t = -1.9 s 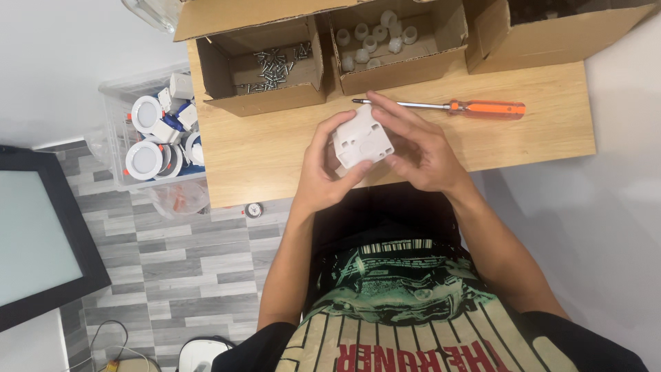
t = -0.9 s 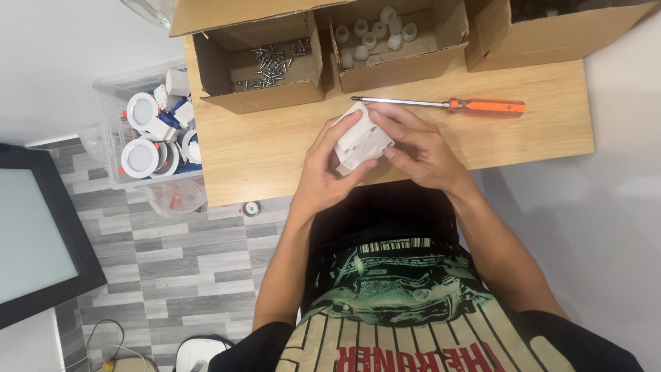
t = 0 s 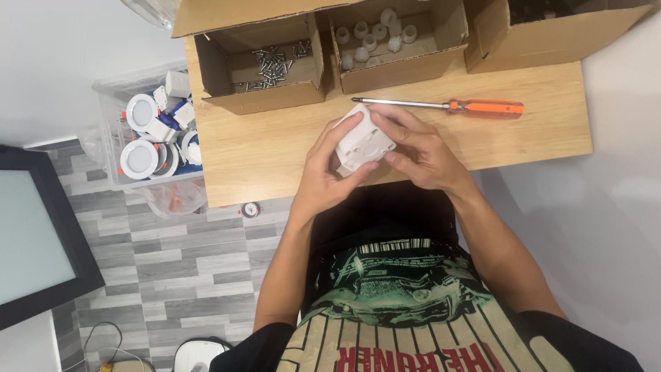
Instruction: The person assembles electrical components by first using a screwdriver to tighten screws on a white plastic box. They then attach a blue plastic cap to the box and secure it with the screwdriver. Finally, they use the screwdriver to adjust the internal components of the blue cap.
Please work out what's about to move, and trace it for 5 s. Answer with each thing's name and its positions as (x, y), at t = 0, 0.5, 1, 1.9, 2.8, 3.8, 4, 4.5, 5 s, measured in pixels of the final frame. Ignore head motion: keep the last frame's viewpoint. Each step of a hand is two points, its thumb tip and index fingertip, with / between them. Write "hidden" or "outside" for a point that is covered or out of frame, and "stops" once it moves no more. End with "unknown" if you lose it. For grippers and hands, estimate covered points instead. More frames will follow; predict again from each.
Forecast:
white plastic box: (362, 141) (363, 140) (359, 137) outside hidden hidden hidden hidden hidden
white socket box with blue cap: (162, 129) (162, 129) (162, 129) (162, 129) (162, 129) (162, 129) (162, 129) (153, 125) (129, 181)
left hand: (378, 166)/(360, 114) (378, 163)/(358, 111) (379, 167)/(348, 103) (363, 161)/(358, 129) (349, 176)/(351, 152) (170, 133)/(144, 123) (170, 137)/(151, 114) (163, 131)/(140, 113) (140, 192)/(110, 185)
right hand: (386, 153)/(372, 115) (387, 150)/(370, 115) (385, 139)/(390, 133) outside outside (333, 162)/(333, 161) (331, 159)/(332, 160) (328, 162)/(328, 161) (342, 171)/(342, 172)

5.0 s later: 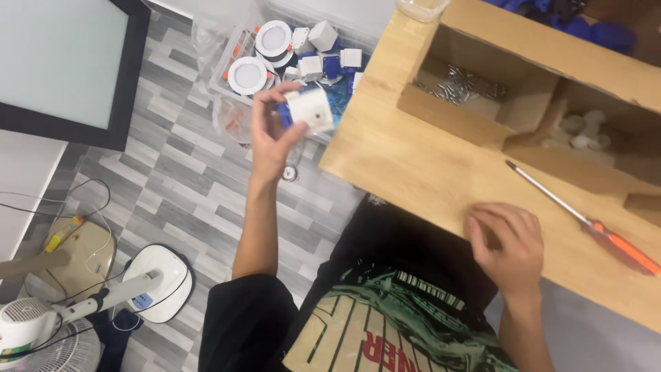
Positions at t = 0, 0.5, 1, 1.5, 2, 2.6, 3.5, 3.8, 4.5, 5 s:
white socket box with blue cap: (307, 110) (460, 251) (494, 240) (493, 226) stops
white plastic gland nut: hidden (473, 257) (491, 241) (509, 226) (509, 225) (510, 229) (509, 229) (509, 229) (522, 241) (541, 231)
left hand: (308, 124)/(285, 101) (454, 268)/(443, 229) (511, 256)/(531, 252) (519, 244)/(531, 235) (512, 247)/(529, 230) (507, 246)/(524, 231) (505, 245)/(525, 228) (505, 247)/(503, 232) (511, 252)/(534, 235) (547, 246)/(562, 231)
right hand: (472, 215)/(473, 216) (441, 271)/(509, 233) (471, 238)/(514, 216) (472, 232)/(514, 209) (473, 231)/(517, 208) (474, 235)/(517, 212) (473, 237)/(515, 214) stops

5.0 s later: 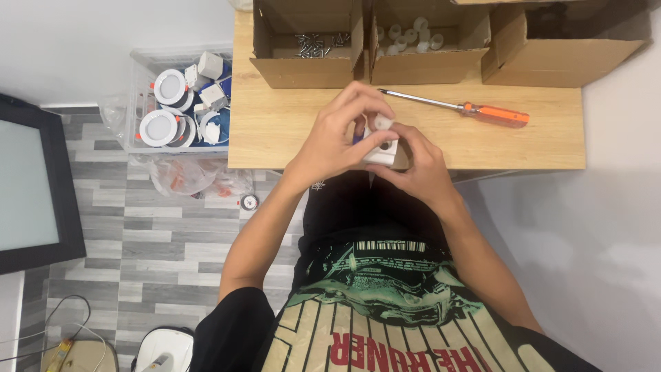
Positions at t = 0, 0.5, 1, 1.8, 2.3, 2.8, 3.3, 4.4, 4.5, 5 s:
white socket box with blue cap: (378, 148) (375, 148) (375, 147) (379, 145) (365, 143) (348, 141) (362, 144) stops
white plastic gland nut: (382, 123) (397, 70) (412, 42) hidden hidden hidden hidden hidden hidden hidden
orange-handled screwdriver: (460, 107) (460, 107) (460, 107) (460, 107) (461, 107) (477, 125) (471, 175) (465, 177) stops
left hand: (394, 133)/(395, 114) (400, 72)/(411, 65) (430, 55)/(403, 54) (403, 152)/(409, 149) (363, 158)/(388, 133) (359, 169)/(351, 122) (384, 168)/(361, 127) stops
right hand: (368, 165)/(389, 130) (370, 169)/(389, 128) (370, 169)/(388, 129) (408, 160)/(430, 123) (481, 121)/(494, 107) (503, 139)/(516, 129) (514, 183)/(516, 173) (499, 185)/(494, 175) (498, 187)/(496, 173) (497, 188)/(499, 169)

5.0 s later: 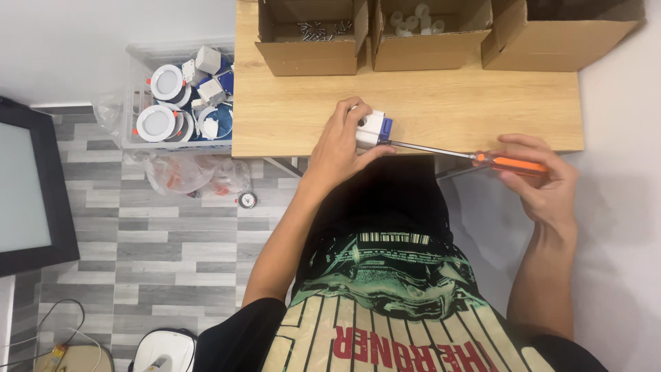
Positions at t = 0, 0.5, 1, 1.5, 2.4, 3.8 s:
orange-handled screwdriver: (472, 156) (474, 155) (471, 162) (472, 154) (476, 136) (477, 141)
small metal screw: (385, 142) (385, 141) (386, 143) (385, 130) (387, 128) (386, 135)
left hand: (394, 150)/(370, 112) (394, 151)/(371, 111) (390, 150)/(371, 112) (383, 144)/(377, 107) (377, 137)/(374, 107) (386, 141)/(374, 107)
right hand: (504, 168)/(506, 149) (503, 170)/(510, 161) (510, 155)/(502, 162) (511, 176)/(510, 164) (524, 133)/(506, 137) (509, 154)/(519, 146)

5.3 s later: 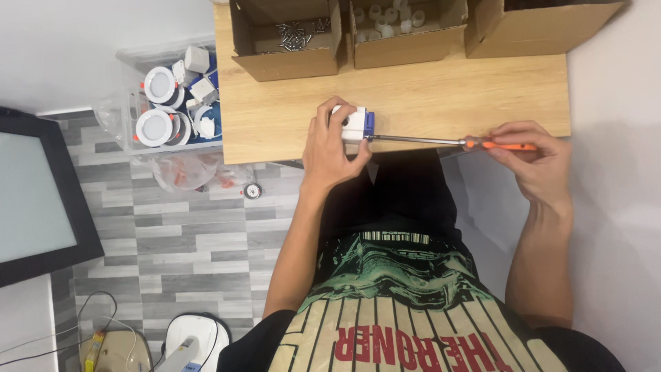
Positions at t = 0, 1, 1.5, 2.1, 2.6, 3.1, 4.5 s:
white socket box with blue cap: (353, 124) (351, 119) (349, 121) (348, 106) (348, 106) (349, 116) (360, 119)
orange-handled screwdriver: (460, 143) (461, 148) (471, 154) (489, 152) (487, 148) (485, 135) (483, 145)
small metal screw: (368, 136) (369, 151) (366, 130) (315, 55) (314, 11) stops
left hand: (366, 140)/(352, 109) (364, 135)/(352, 110) (369, 134)/(365, 125) (315, 67)/(307, 61) (325, 67)/(313, 67) (370, 137)/(352, 91) (363, 132)/(364, 118)
right hand: (488, 152)/(496, 141) (497, 144)/(490, 136) (503, 159)/(507, 143) (528, 157)/(530, 144) (528, 155)/(527, 139) (540, 138)/(536, 130) (541, 142)/(534, 137)

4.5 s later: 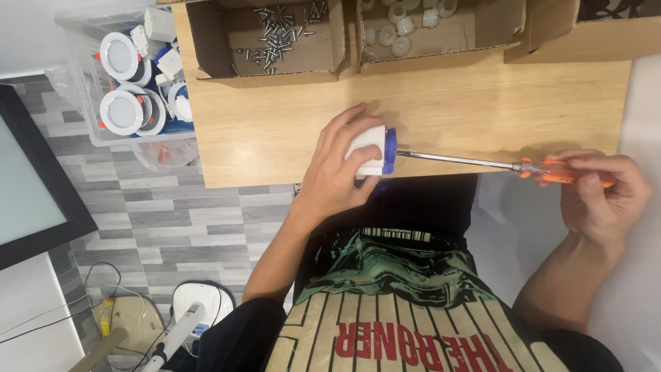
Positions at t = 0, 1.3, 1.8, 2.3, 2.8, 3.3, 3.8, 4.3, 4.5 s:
orange-handled screwdriver: (512, 166) (495, 174) (495, 173) (496, 172) (495, 166) (497, 167) (496, 169) stops
left hand: (373, 164)/(376, 155) (394, 167)/(392, 142) (392, 167)/(392, 142) (393, 166)/(393, 142) (394, 165)/(394, 140) (394, 165)/(394, 139) (393, 171)/(394, 141) (388, 164)/(395, 141) (388, 163)/(394, 141)
right hand: (585, 177)/(576, 165) (553, 176)/(537, 168) (530, 190)/(544, 179) (540, 174)/(540, 165) (560, 164)/(541, 162) (540, 181)/(555, 174) (543, 166)/(545, 161) (558, 170)/(542, 154) (544, 167)/(543, 161)

